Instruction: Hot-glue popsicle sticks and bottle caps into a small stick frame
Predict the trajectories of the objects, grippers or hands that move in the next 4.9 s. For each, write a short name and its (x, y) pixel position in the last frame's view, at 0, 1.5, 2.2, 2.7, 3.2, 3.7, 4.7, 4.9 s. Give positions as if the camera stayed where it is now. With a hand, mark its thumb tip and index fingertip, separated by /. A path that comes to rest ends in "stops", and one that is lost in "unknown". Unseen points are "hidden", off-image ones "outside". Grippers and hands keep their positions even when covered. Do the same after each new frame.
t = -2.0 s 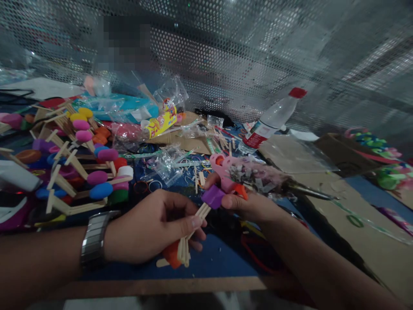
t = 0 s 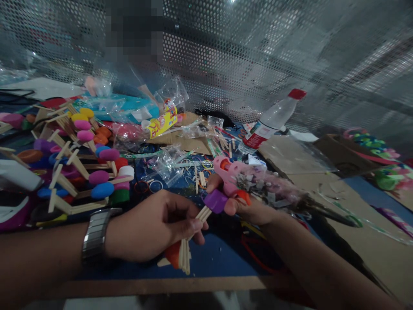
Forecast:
left hand: (210, 223)/(199, 240) (212, 224)/(198, 238) (208, 226)/(201, 243) (212, 225)/(202, 243) (212, 228)/(203, 242) (208, 225)/(203, 244) (209, 224)/(201, 241) (212, 216)/(204, 221)
right hand: (231, 210)/(203, 191) (233, 215)/(211, 199) (230, 217)/(206, 195) (228, 217)/(205, 195) (227, 222)/(209, 195) (225, 217)/(209, 194) (227, 214)/(210, 192) (231, 207)/(206, 190)

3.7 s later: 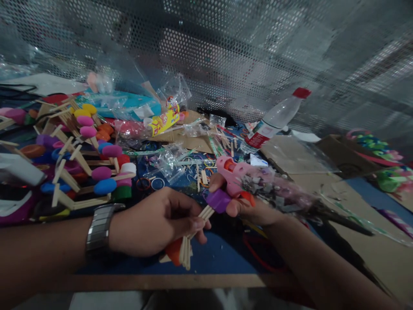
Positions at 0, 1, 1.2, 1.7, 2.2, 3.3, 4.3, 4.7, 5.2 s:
pink hot glue gun: (259, 183) (258, 182) (253, 175) (239, 156) (236, 162) (241, 162) (251, 148) stops
popsicle stick frame with orange cap: (188, 236) (189, 235) (186, 228) (185, 171) (177, 171) (170, 174) (168, 168) (171, 169) (171, 171)
purple bottle cap: (219, 201) (219, 199) (219, 195) (219, 177) (213, 188) (216, 189) (216, 182) (217, 185) (217, 186)
left hand: (210, 222)/(204, 241) (212, 221)/(203, 238) (214, 213)/(206, 219) (185, 159)/(198, 168) (204, 184)/(200, 180) (184, 196)/(190, 185) (194, 177)/(187, 170) (196, 178)/(193, 175) (196, 180)/(196, 176)
right hand: (228, 215)/(211, 192) (230, 212)/(212, 190) (234, 204)/(208, 188) (223, 172)/(216, 173) (215, 183)/(211, 186) (213, 189)/(213, 189) (226, 189)/(224, 168) (231, 189)/(225, 169) (230, 192)/(224, 170)

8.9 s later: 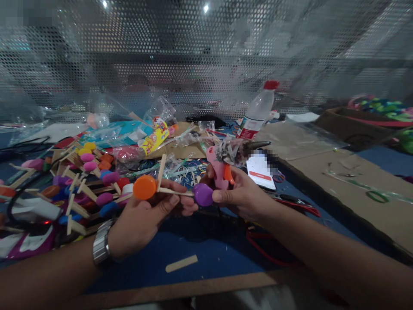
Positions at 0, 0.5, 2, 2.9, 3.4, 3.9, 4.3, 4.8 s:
pink hot glue gun: (225, 156) (225, 156) (226, 154) (217, 155) (213, 156) (214, 157) (223, 149) (235, 147)
popsicle stick frame with orange cap: (159, 189) (158, 188) (159, 187) (171, 203) (183, 216) (185, 218) (179, 209) (172, 187)
purple bottle cap: (203, 195) (204, 195) (204, 192) (212, 196) (213, 221) (221, 217) (211, 190) (176, 153)
left hand: (179, 194)/(181, 191) (180, 193)/(180, 189) (182, 191)/(181, 188) (182, 212)/(198, 201) (197, 226)/(199, 224) (199, 236)/(190, 233) (193, 223)/(185, 221) (182, 200)/(186, 196)
right hand: (211, 199)/(210, 178) (211, 199)/(210, 178) (211, 195)/(211, 176) (214, 173)/(215, 161) (212, 170)/(212, 161) (208, 166)/(214, 161) (219, 156)/(225, 161) (212, 163)/(225, 169)

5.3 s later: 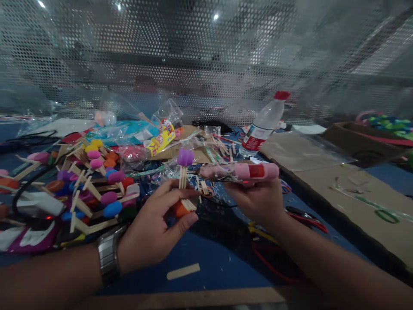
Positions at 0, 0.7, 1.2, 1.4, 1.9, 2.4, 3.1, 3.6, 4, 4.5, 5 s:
right hand: (226, 179)/(227, 186) (225, 181)/(225, 186) (226, 182)/(225, 187) (227, 183)/(227, 188) (228, 182)/(229, 190) (229, 181)/(228, 190) (229, 181)/(228, 190) (231, 181)/(231, 191) (229, 182)/(220, 186) (229, 182)/(225, 190) (230, 181)/(235, 194)

